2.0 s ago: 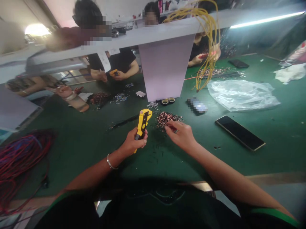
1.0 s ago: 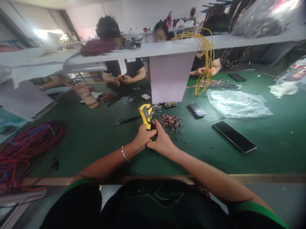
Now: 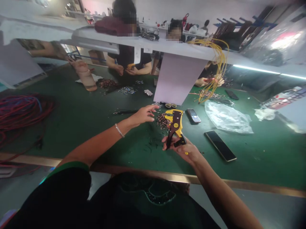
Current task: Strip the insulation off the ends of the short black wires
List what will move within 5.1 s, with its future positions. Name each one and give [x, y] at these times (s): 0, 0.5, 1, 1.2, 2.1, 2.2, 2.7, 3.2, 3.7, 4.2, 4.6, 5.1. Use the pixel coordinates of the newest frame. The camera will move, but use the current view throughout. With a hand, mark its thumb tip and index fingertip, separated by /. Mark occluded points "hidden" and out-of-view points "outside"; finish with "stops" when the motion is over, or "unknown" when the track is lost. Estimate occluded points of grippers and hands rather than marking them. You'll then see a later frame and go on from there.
yellow and black wire stripper: [176, 128] [187, 126] [186, 123] [184, 123] [175, 129] [174, 129] [173, 127] [171, 131] [170, 133] stops
short black wire: hidden hidden hidden hidden [147, 124] [148, 125] [153, 115] [153, 118] [155, 121] stops
left hand: [153, 120]/[160, 109] [149, 123]/[153, 124] [147, 127]/[149, 127] [147, 127]/[147, 128] [151, 123]/[151, 122] [152, 123]/[153, 121] [156, 117]/[156, 118] [154, 119]/[154, 122] [155, 122]/[155, 124] stops
right hand: [177, 151]/[167, 138] [181, 142]/[175, 129] [180, 133]/[176, 122] [178, 131]/[174, 122] [169, 137]/[166, 127] [169, 139]/[165, 127] [169, 137]/[163, 126] [168, 142]/[161, 131] [168, 144]/[160, 134] [166, 143]/[160, 136] [165, 142]/[161, 139] [164, 142]/[164, 140]

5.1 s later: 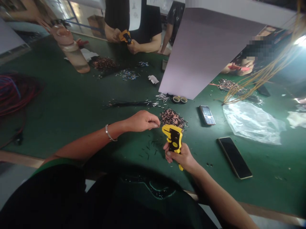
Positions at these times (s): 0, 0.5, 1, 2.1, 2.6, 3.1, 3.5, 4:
yellow and black wire stripper: [175, 144] [174, 142] [180, 144] [171, 149] [174, 145] [183, 134] [178, 132] [177, 131]
short black wire: [157, 125] [157, 123] [159, 122] [158, 119] [159, 117] [159, 116] [163, 125] [159, 118]
left hand: [157, 126]/[158, 128] [156, 125]/[156, 128] [158, 124]/[158, 126] [163, 121]/[163, 126] [160, 118]/[161, 121] [162, 118]/[162, 123] [167, 128]/[167, 133] [163, 120]/[164, 125]
right hand: [165, 153]/[166, 149] [166, 153]/[168, 149] [170, 157]/[171, 154] [164, 159]/[164, 156] [165, 156]/[167, 153] [171, 143]/[172, 137] [164, 141]/[166, 137] [165, 141]/[167, 134]

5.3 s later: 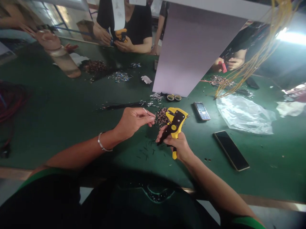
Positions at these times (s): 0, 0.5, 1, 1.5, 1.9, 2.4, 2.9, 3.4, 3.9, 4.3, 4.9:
yellow and black wire stripper: [174, 128] [173, 129] [172, 129] [172, 129] [172, 129] [172, 127] [169, 127] [172, 125] [169, 132] [167, 134] [167, 134]
short black wire: [150, 116] [153, 120] [154, 123] [155, 125] [155, 125] [154, 121] [154, 119] [150, 114] [147, 110] [147, 112] [148, 114]
left hand: [156, 119]/[154, 121] [159, 123]/[157, 127] [161, 126]/[159, 130] [160, 127]/[161, 128] [161, 128]/[161, 130] [161, 124]/[159, 126] [160, 123]/[158, 123] [155, 118]/[154, 118] [152, 114]/[150, 114] [153, 115]/[152, 116] [154, 117]/[153, 117]
right hand: [164, 142]/[163, 130] [164, 142]/[162, 130] [161, 139]/[161, 132] [161, 136]/[162, 134] [160, 135]/[162, 134] [160, 132]/[164, 133] [160, 131]/[163, 131] [163, 134]/[164, 130] [163, 145]/[159, 136] [161, 148]/[157, 138] [159, 145]/[158, 139]

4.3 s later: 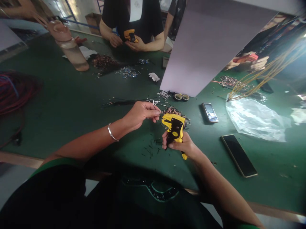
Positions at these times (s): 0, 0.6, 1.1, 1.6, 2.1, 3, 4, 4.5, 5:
yellow and black wire stripper: [175, 133] [174, 134] [172, 135] [170, 133] [171, 131] [182, 129] [175, 125] stops
short black wire: [156, 109] [156, 112] [157, 112] [156, 112] [153, 110] [164, 126] [153, 106] [158, 115] [161, 119]
left hand: [161, 113]/[160, 114] [162, 115]/[161, 115] [162, 115]/[160, 116] [161, 113]/[158, 114] [159, 112]/[155, 113] [169, 130]/[166, 132] [158, 108]/[156, 109] [164, 119]/[163, 119] [166, 122]/[166, 121]
right hand: [168, 147]/[164, 137] [166, 144]/[165, 138] [163, 143]/[164, 140] [163, 142]/[164, 139] [165, 142]/[166, 139] [170, 136]/[172, 132] [170, 141]/[167, 125] [172, 141]/[168, 126] [168, 137]/[167, 129]

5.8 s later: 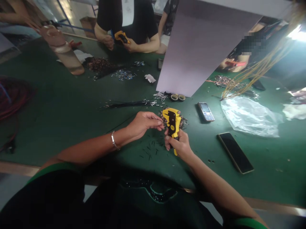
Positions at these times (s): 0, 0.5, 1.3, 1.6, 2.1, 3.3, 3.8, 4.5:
yellow and black wire stripper: [173, 127] [174, 129] [176, 127] [177, 128] [175, 130] [176, 130] [171, 134] [169, 134]
short black wire: [158, 121] [160, 121] [160, 120] [160, 119] [159, 118] [150, 108] [148, 109] [151, 114]
left hand: [165, 123]/[163, 122] [165, 122]/[163, 122] [165, 123]/[164, 123] [166, 122]/[163, 122] [165, 121]/[163, 121] [154, 111]/[153, 109] [154, 112]/[152, 111] [157, 117]/[155, 116]
right hand: [166, 136]/[168, 134] [166, 138]/[168, 137] [167, 135]/[169, 137] [167, 135]/[169, 137] [167, 139]/[169, 138] [169, 144]/[165, 133] [167, 149]/[162, 137] [164, 149]/[160, 138]

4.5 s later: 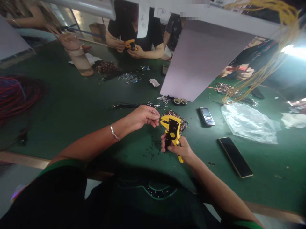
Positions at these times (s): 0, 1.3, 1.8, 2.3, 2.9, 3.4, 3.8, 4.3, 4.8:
yellow and black wire stripper: [172, 134] [169, 134] [168, 133] [166, 132] [177, 128] [177, 129] [183, 125] [188, 125] [189, 125]
short black wire: [156, 115] [157, 114] [156, 115] [153, 115] [157, 116] [156, 114] [159, 120] [163, 128] [164, 127]
left hand: [161, 118]/[160, 117] [161, 117]/[160, 116] [161, 116]/[159, 116] [160, 116]/[158, 116] [162, 118]/[161, 118] [161, 116]/[159, 116] [164, 123]/[162, 122] [168, 129]/[166, 128] [168, 129]/[167, 128]
right hand: [167, 148]/[163, 138] [163, 146]/[164, 141] [163, 145]/[165, 141] [163, 143]/[165, 140] [171, 140]/[170, 131] [171, 141]/[170, 132] [175, 137]/[174, 128] [177, 137]/[177, 127] [177, 137]/[176, 126]

